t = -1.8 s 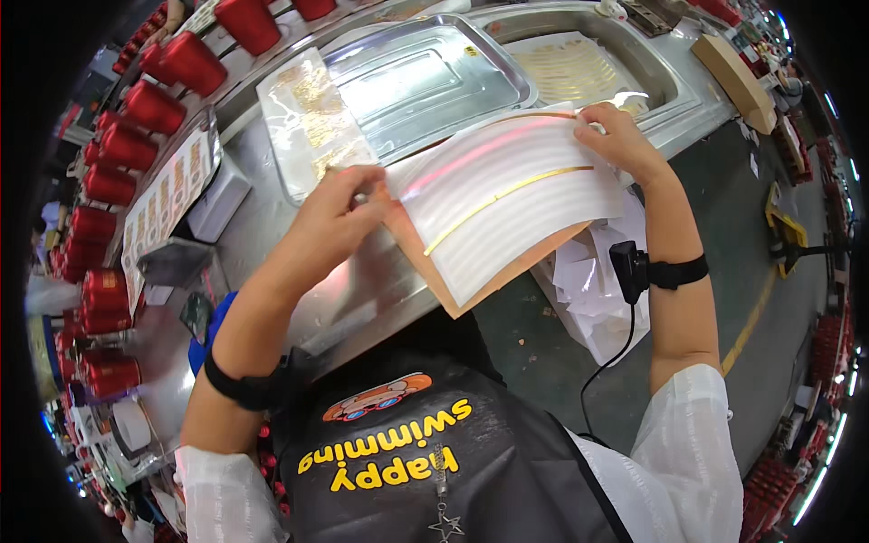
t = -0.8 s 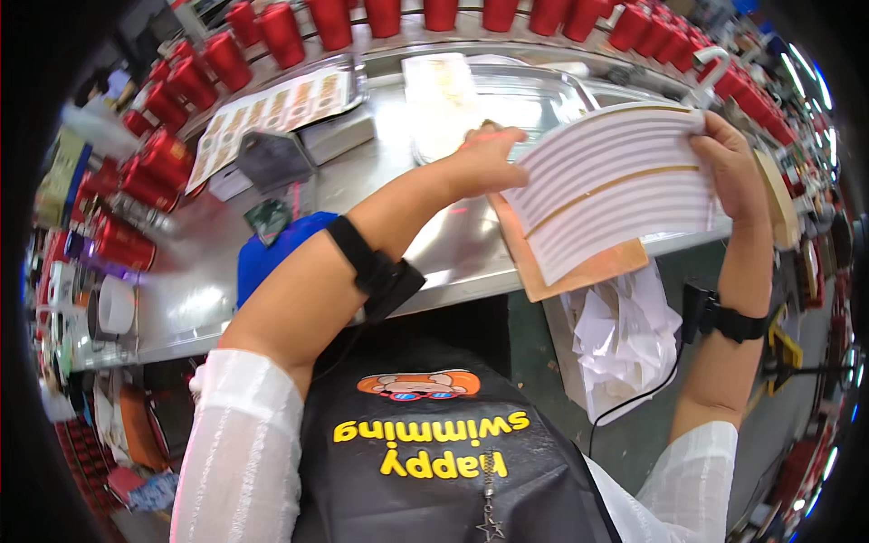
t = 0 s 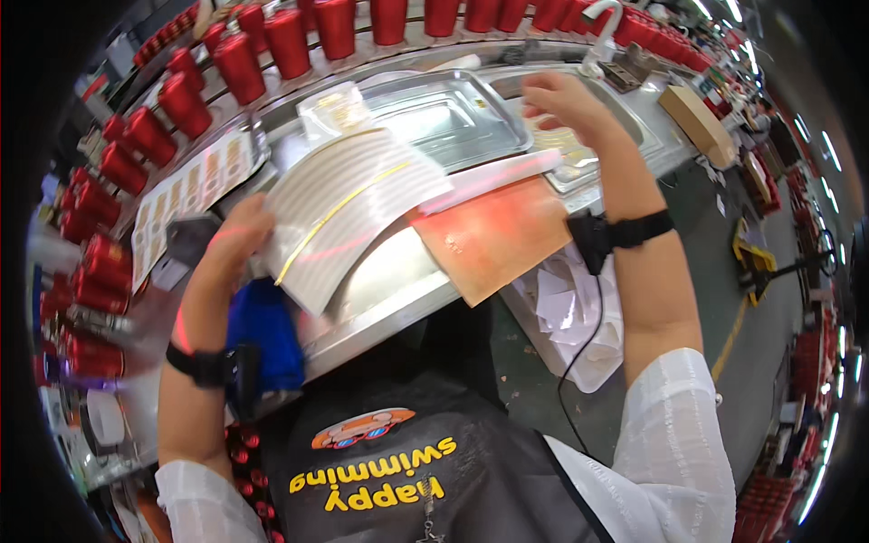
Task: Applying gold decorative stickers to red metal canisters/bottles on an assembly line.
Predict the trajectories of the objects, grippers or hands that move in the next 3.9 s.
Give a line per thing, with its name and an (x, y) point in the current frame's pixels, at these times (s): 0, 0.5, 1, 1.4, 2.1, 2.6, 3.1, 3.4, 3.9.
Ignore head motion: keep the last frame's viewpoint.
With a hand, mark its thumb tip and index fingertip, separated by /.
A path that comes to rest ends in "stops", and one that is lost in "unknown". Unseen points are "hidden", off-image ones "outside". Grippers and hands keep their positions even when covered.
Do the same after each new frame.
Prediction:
white backing sheet with two gold stripes: (346, 206) (364, 197) (379, 169) stops
sheet full of curved gold stripes: (559, 140) (559, 140) (551, 142) (554, 147) (556, 150) (544, 116) (594, 61) (579, 92) (539, 200)
left hand: (269, 223)/(279, 211) (265, 233)/(266, 215) (268, 220)/(271, 201) (276, 238)/(280, 221) (288, 230)/(291, 216) (314, 202)/(317, 186) (485, 122)/(477, 93) (527, 107)/(529, 110) (463, 215)/(453, 221)
right hand: (525, 94)/(523, 90) (608, 133)/(605, 132) (542, 135)/(528, 126) (538, 136)/(529, 125) (547, 138)/(540, 138) (561, 103)/(555, 98) (622, 45)/(619, 40) (624, 80)/(619, 78) (585, 216)/(575, 214)

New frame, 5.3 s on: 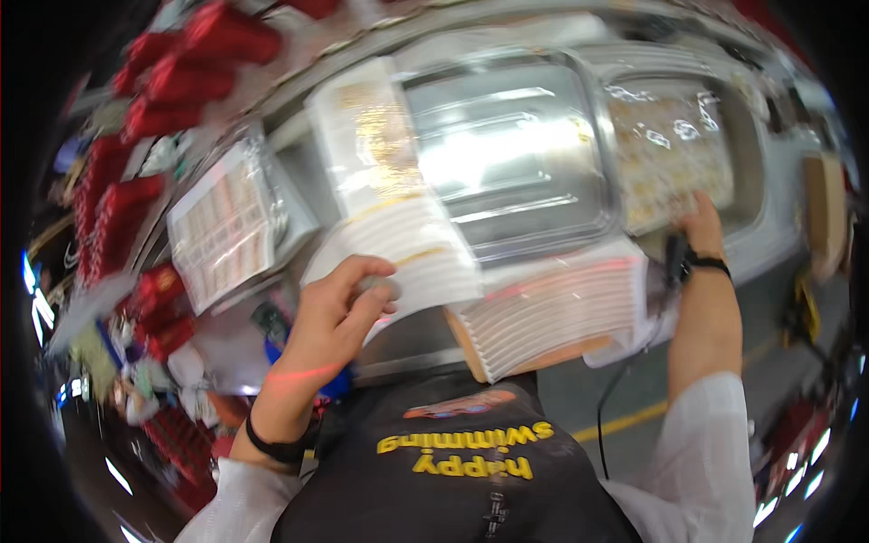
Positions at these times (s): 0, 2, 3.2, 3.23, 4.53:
gold ornament decal sheet with green logos: (220, 231) (346, 65) (774, 207) stops
gold decal sheet with red dots: (668, 152) (668, 152) (668, 152) (668, 152) (629, 160)
right hand: (682, 217)/(689, 192) (572, 209)/(557, 147) (762, 281)/(764, 270) (760, 276)/(761, 266) (684, 138)/(690, 134)

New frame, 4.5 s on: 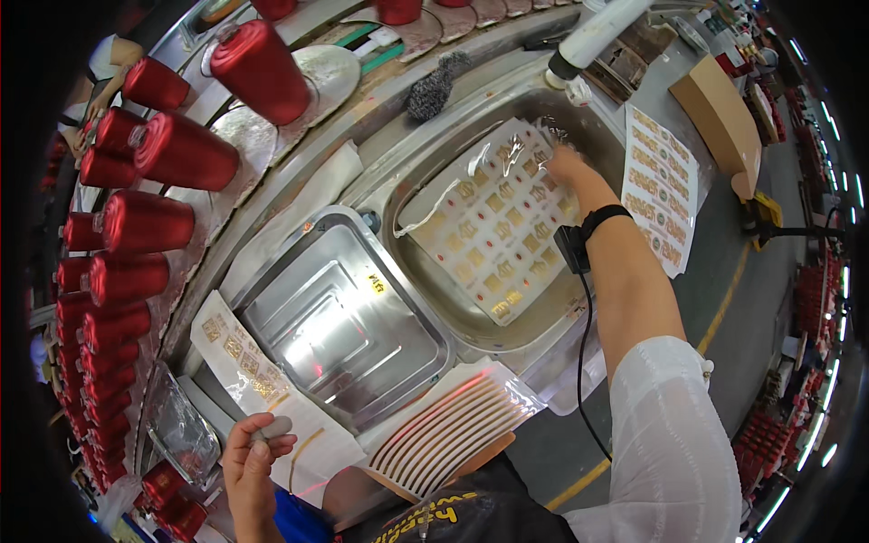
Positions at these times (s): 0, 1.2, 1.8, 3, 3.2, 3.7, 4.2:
gold decal sheet with red dots: (496, 224) (468, 232) (488, 226) (491, 235) (492, 235) (503, 218) (510, 197)
left hand: (258, 443)/(263, 420) (275, 471)/(274, 448) (278, 475)/(279, 450) (290, 482)/(288, 453) (291, 469)/(290, 441) (275, 414)/(284, 392) (308, 410)/(318, 387)
right hand: (542, 167)/(549, 156) (499, 178)/(512, 153) (534, 156)/(542, 144) (542, 183)/(527, 165) (541, 191)/(533, 180) (543, 155)/(536, 141) (560, 154)/(549, 137)

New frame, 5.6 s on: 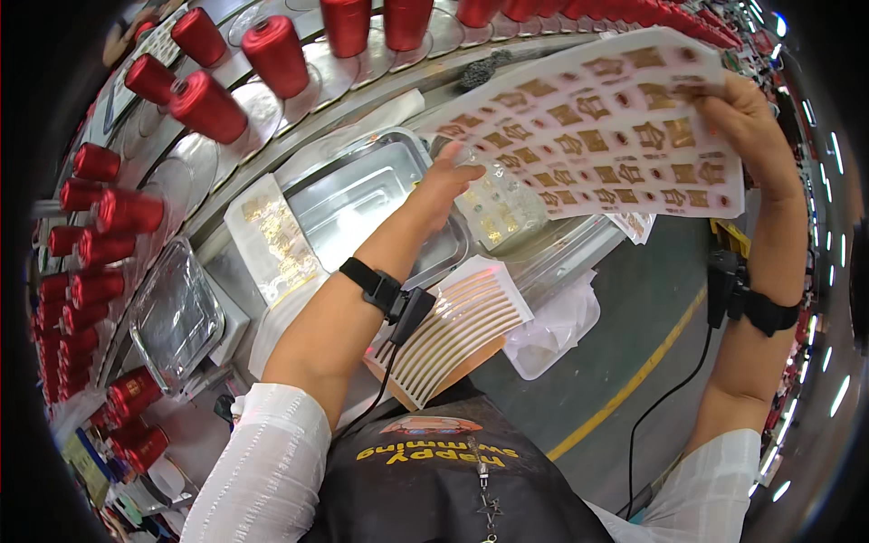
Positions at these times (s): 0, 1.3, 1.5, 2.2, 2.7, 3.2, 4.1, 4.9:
gold decal sheet with red dots: (597, 133) (192, 281) (196, 281) (199, 294) (202, 290) (202, 289) (201, 293) (200, 296)
stack of gold ornament decal sheets: (500, 210) (500, 210) (500, 210) (500, 210) (555, 175) (550, 165) (546, 162) (561, 157)
left hand: (484, 169)/(466, 146) (132, 349)/(135, 335) (143, 352)/(138, 340) (168, 353)/(142, 333) (229, 317)/(210, 284) (249, 314)/(231, 284) (255, 335)/(240, 308) (283, 329)/(270, 303)
right hand: (701, 109)/(672, 86) (208, 237)/(208, 213) (228, 249)/(235, 197) (580, 184)/(572, 184) (580, 188)/(574, 196) (574, 178)/(569, 185) (557, 173)/(556, 171) (578, 170)/(577, 168)

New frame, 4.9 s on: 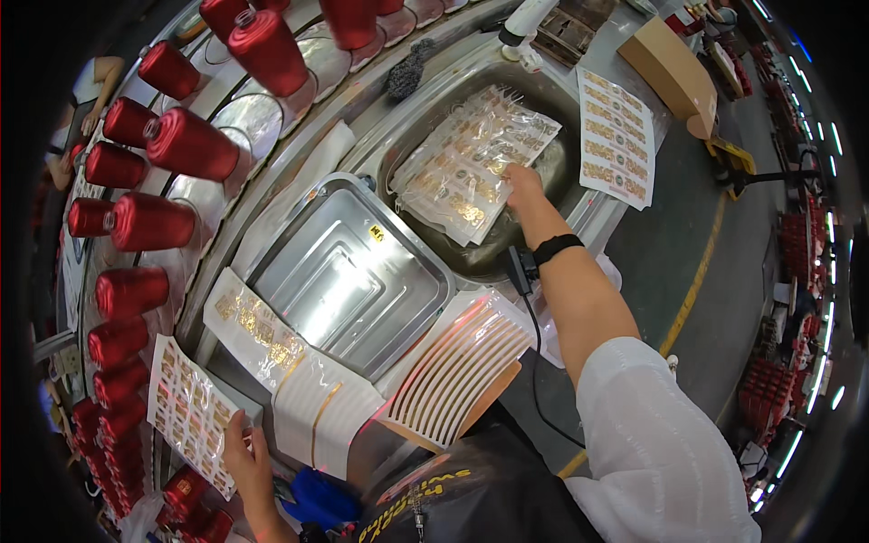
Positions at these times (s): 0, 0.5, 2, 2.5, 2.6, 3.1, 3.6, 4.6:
gold ornament decal sheet with green logos: (615, 138) (615, 138) (615, 138) (615, 138) (615, 138) (612, 140) (616, 128) (346, 320)
stack of gold ornament decal sheets: (475, 163) (497, 179) (336, 267) (338, 264) (344, 257) (364, 254) (348, 257) (240, 286)
left hand: (253, 433)/(240, 415) (296, 339)/(286, 314) (343, 315)/(333, 293) (346, 313)/(334, 286) (350, 311)/(335, 288) (341, 317)/(328, 289) (316, 321)/(308, 302) (305, 346)/(296, 290)
right hand: (503, 166)/(503, 163) (534, 162)/(534, 164) (382, 226)/(380, 199) (359, 229)/(370, 173) (371, 219)/(380, 167) (645, 178)/(655, 180) (654, 166)/(651, 156) (449, 312)/(419, 286)

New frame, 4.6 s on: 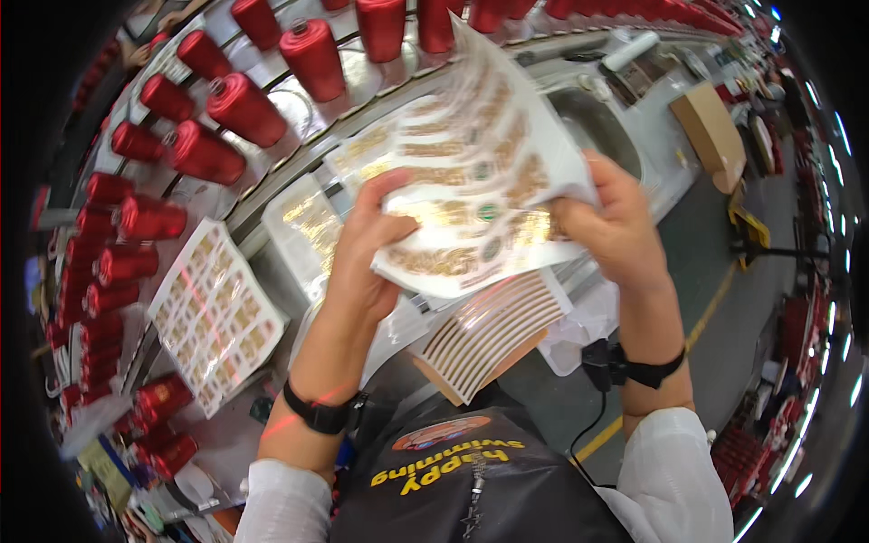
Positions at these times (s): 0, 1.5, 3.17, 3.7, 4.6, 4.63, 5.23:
gold ornament decal sheet with green logos: (482, 190) (422, 202) stops
round metal drain stopper: hidden (538, 178) (543, 177) (538, 199) (519, 203) (517, 203) (486, 209)
left hand: (414, 222)/(412, 181) (308, 308)/(308, 295) (313, 315)/(312, 307) (317, 304)/(318, 297) (363, 200)/(409, 178) (399, 185)/(436, 165) (346, 303)/(333, 269)
right hand: (557, 207)/(539, 185) (538, 197)/(535, 185) (537, 181)/(537, 181) (547, 191)/(543, 186) (477, 137)/(449, 142) (480, 135)/(448, 140) (380, 222)/(379, 235)

